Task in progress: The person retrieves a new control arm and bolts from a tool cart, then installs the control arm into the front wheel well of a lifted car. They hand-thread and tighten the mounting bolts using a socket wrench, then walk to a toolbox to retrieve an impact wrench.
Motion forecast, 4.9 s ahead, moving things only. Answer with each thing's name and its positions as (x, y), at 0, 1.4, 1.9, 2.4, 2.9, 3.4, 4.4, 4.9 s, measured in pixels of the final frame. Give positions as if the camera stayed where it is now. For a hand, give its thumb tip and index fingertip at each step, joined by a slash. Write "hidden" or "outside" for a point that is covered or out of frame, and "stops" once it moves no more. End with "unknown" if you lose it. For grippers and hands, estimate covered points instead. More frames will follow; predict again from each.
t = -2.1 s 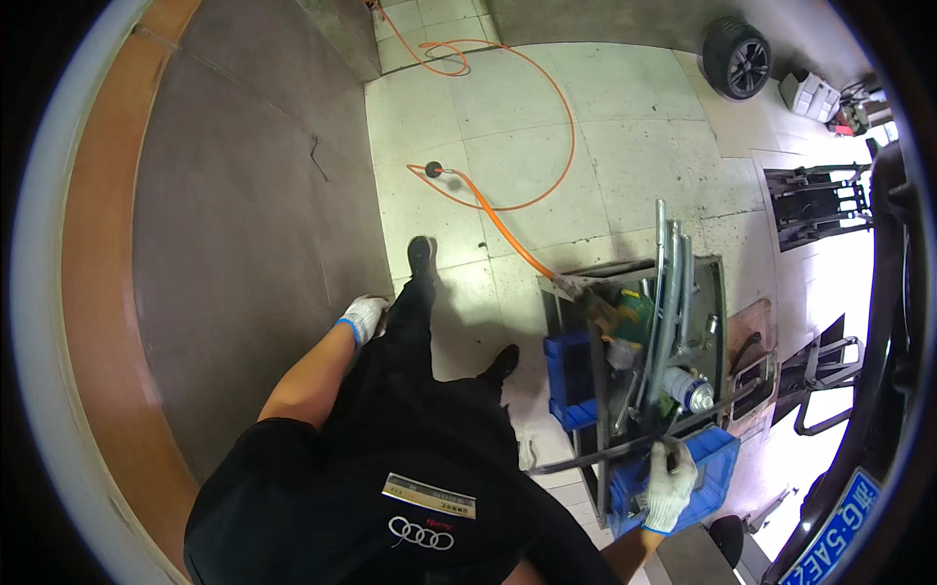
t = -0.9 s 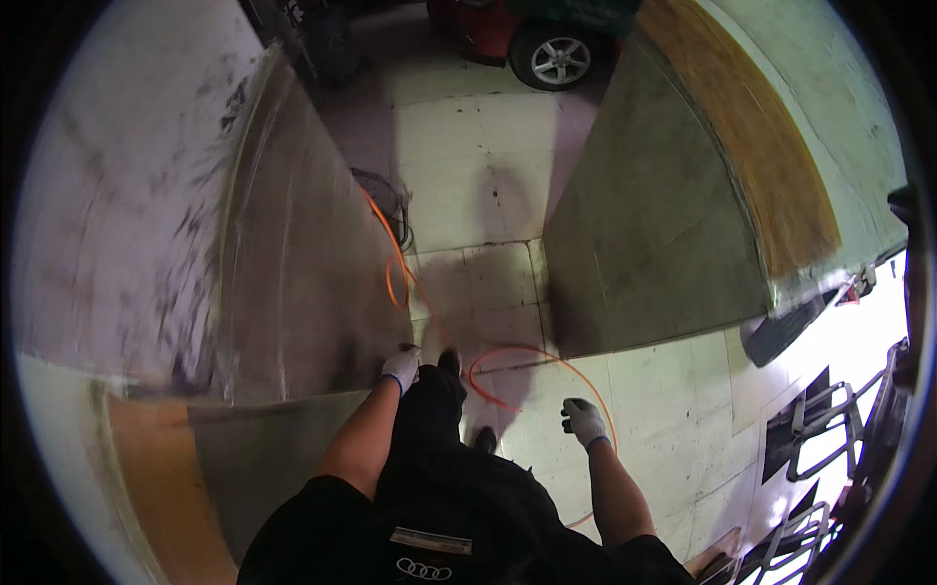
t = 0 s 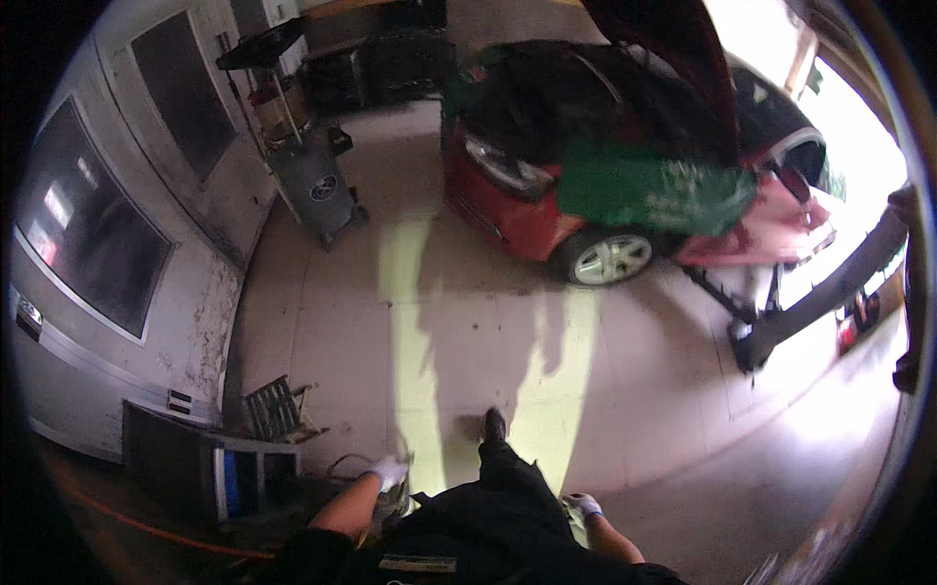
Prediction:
black pneumatic ratchet wrench: hidden hidden hidden hidden hidden hidden (376, 66) (376, 98)
left hand: (410, 466)/(399, 470) (351, 168)/(350, 171) (372, 93)/(368, 100) (390, 74)/(388, 78) (397, 78)/(393, 80) (395, 69)/(392, 74) (387, 37)/(381, 55) (382, 94)/(376, 101)
right hand: (562, 498)/(562, 501) (425, 92)/(428, 101) (443, 82)/(449, 88) (445, 67)/(446, 71) (362, 83)/(363, 90) (371, 79)/(367, 85) (378, 62)/(377, 68) (382, 97)/(377, 106)

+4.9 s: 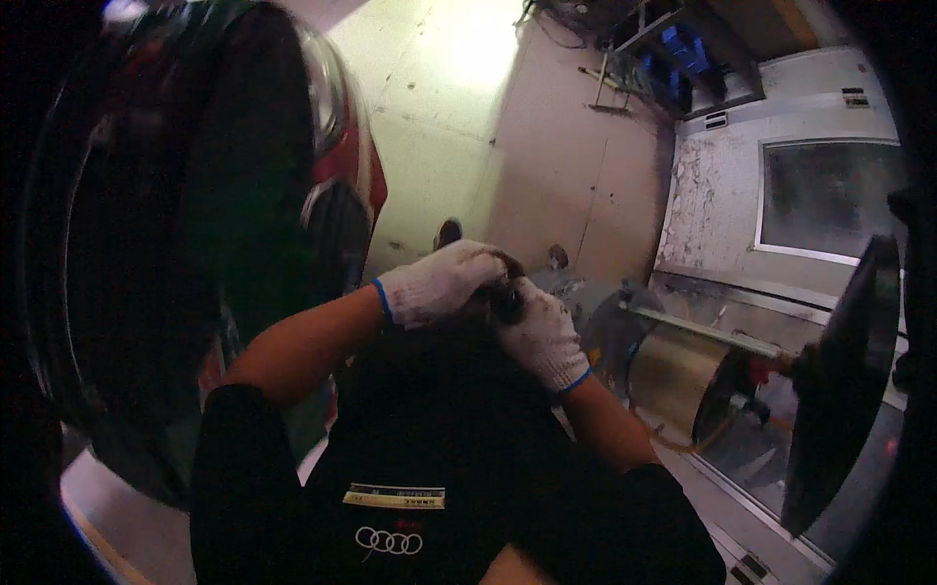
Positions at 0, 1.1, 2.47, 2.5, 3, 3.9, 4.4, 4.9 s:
black pneumatic ratchet wrench: (507, 300) outside outside outside outside outside outside outside
left hand: (495, 281)/(509, 275) outside outside outside outside outside outside outside
right hand: (487, 304)/(503, 285) outside outside outside outside outside outside outside

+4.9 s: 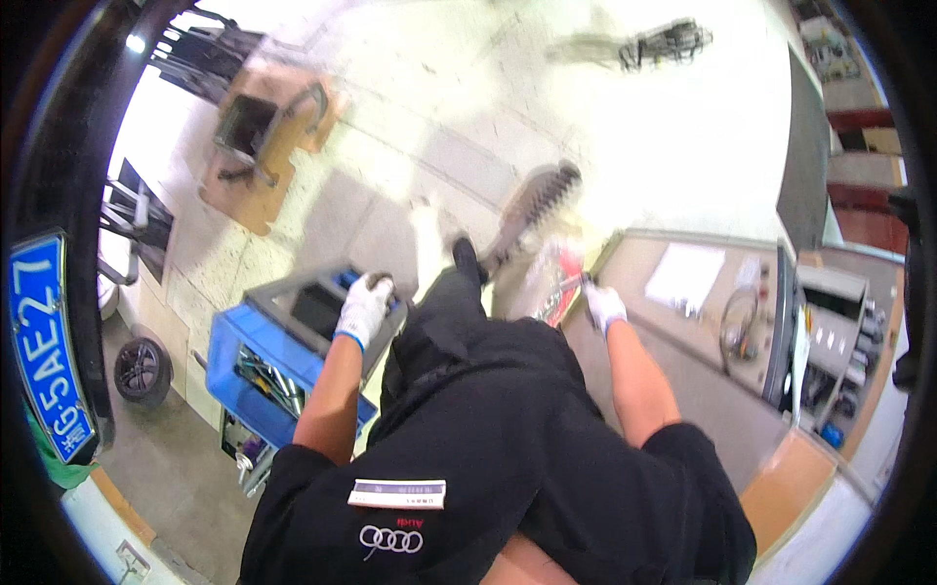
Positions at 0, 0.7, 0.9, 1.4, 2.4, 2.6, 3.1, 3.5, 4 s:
black pneumatic ratchet wrench: (589, 284) (543, 28) outside outside outside outside outside outside outside
chrome socket: (571, 282) (521, 20) outside hidden hidden hidden hidden hidden hidden
left hand: (388, 283)/(391, 281) (447, 19)/(442, 28) outside outside outside outside outside outside outside
right hand: (584, 284)/(589, 303) (536, 22)/(539, 38) outside outside unknown

